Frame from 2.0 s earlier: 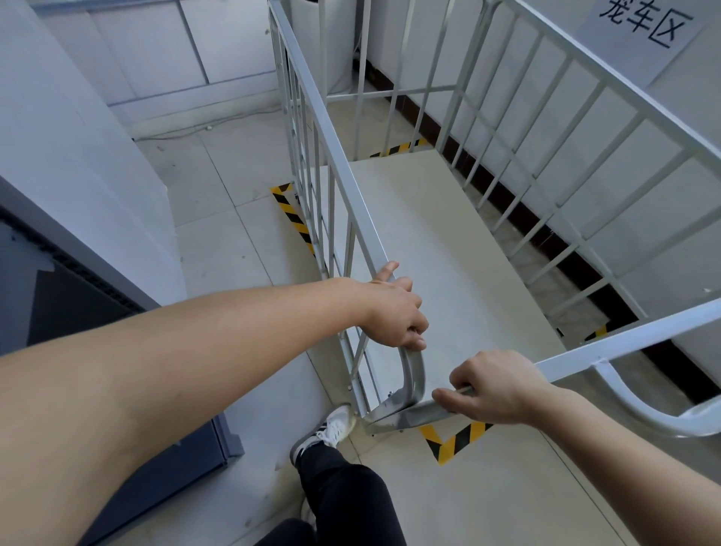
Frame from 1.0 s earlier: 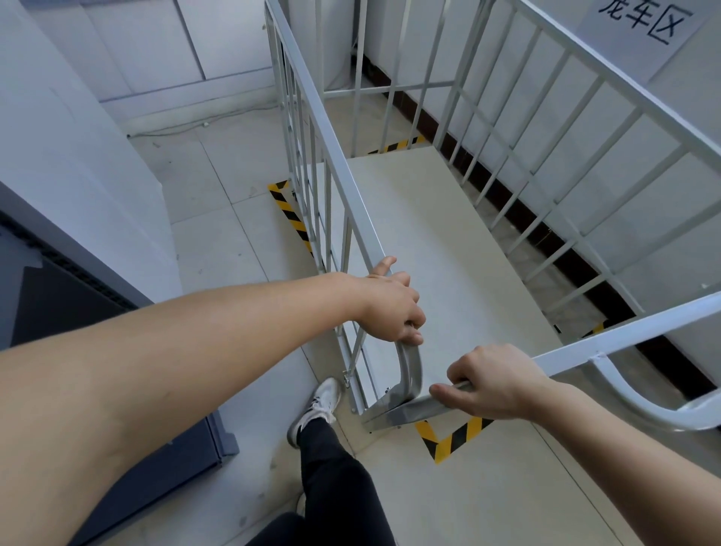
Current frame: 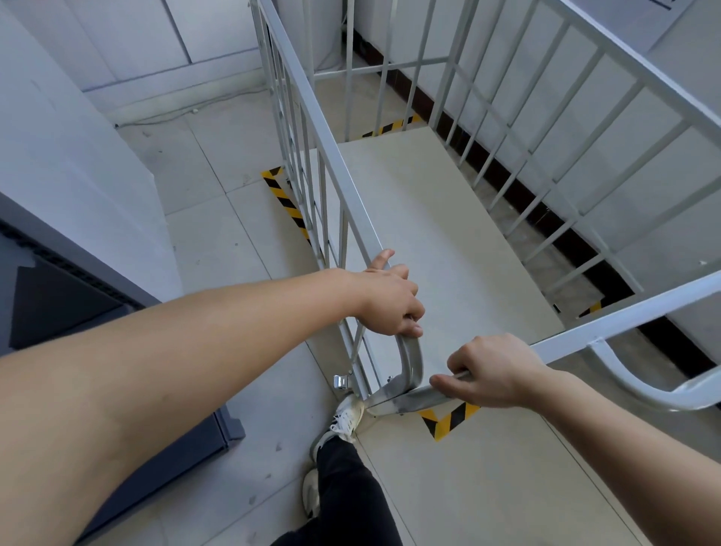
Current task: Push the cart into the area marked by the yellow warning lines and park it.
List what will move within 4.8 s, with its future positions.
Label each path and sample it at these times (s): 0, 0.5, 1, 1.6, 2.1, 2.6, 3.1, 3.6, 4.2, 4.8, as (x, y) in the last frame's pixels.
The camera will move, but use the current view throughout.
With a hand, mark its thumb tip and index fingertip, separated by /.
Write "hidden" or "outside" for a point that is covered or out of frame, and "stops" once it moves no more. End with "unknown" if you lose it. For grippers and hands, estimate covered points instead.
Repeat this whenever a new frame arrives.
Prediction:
white metal cage cart: (434, 236) (442, 236) (443, 239) (443, 231) (444, 234) (455, 239) (453, 223) (435, 224) (439, 219) (435, 215)

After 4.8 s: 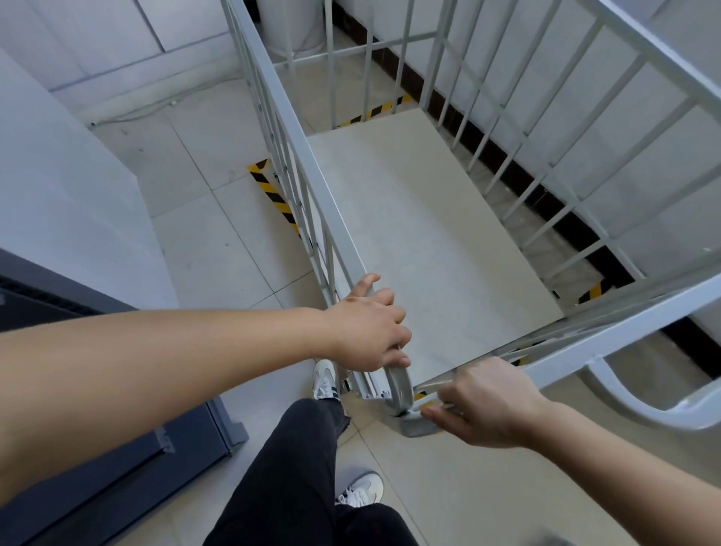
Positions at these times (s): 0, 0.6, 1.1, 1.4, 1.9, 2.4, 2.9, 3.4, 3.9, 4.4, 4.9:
white metal cage cart: (419, 232) (413, 232) (421, 236) (424, 234) (431, 224) (501, 228) (552, 239) (561, 251) (564, 252) (564, 252) (572, 266)
left hand: (412, 352)/(395, 346) (414, 351)/(396, 346) (413, 353)/(394, 349) (411, 352)/(394, 347) (409, 350)/(389, 339) (519, 331)/(498, 342) (636, 334)/(596, 348) (630, 334)/(586, 341) stops
right hand: (426, 407)/(476, 405) (425, 407)/(471, 402) (423, 405)/(465, 400) (422, 403)/(467, 402) (427, 407)/(466, 392) (548, 338)/(557, 332) (658, 327)/(649, 306) (673, 326)/(658, 305) (670, 330)/(661, 308) (645, 324)/(661, 307) (656, 325)/(644, 277)

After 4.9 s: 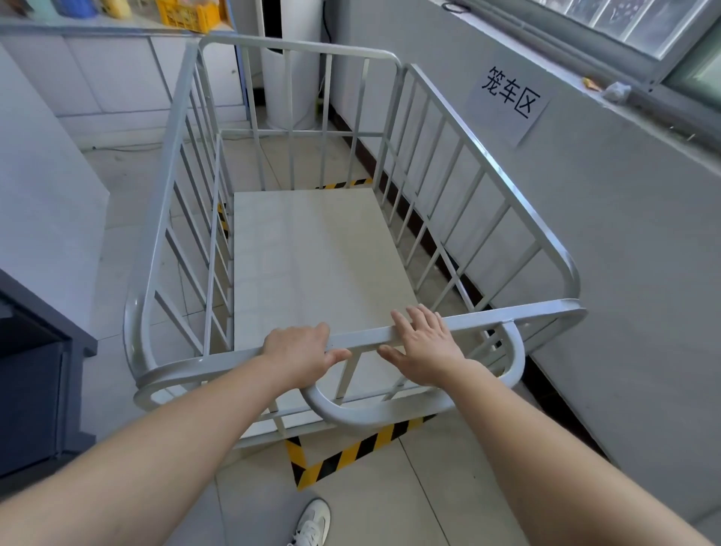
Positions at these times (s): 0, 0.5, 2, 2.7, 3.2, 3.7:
white metal cage cart: (317, 279) (335, 289) (416, 259) (483, 231) (495, 224) (487, 226)
left hand: (349, 347)/(319, 344) (377, 377)/(362, 371) (456, 373)/(414, 403) (547, 320)/(514, 354) (549, 316)/(522, 348) (553, 319)/(515, 354)
right hand: (378, 342)/(394, 308) (432, 376)/(439, 363) (463, 367)/(472, 376) (549, 313)/(533, 320) (549, 313)/(536, 321) (544, 313)/(533, 316)

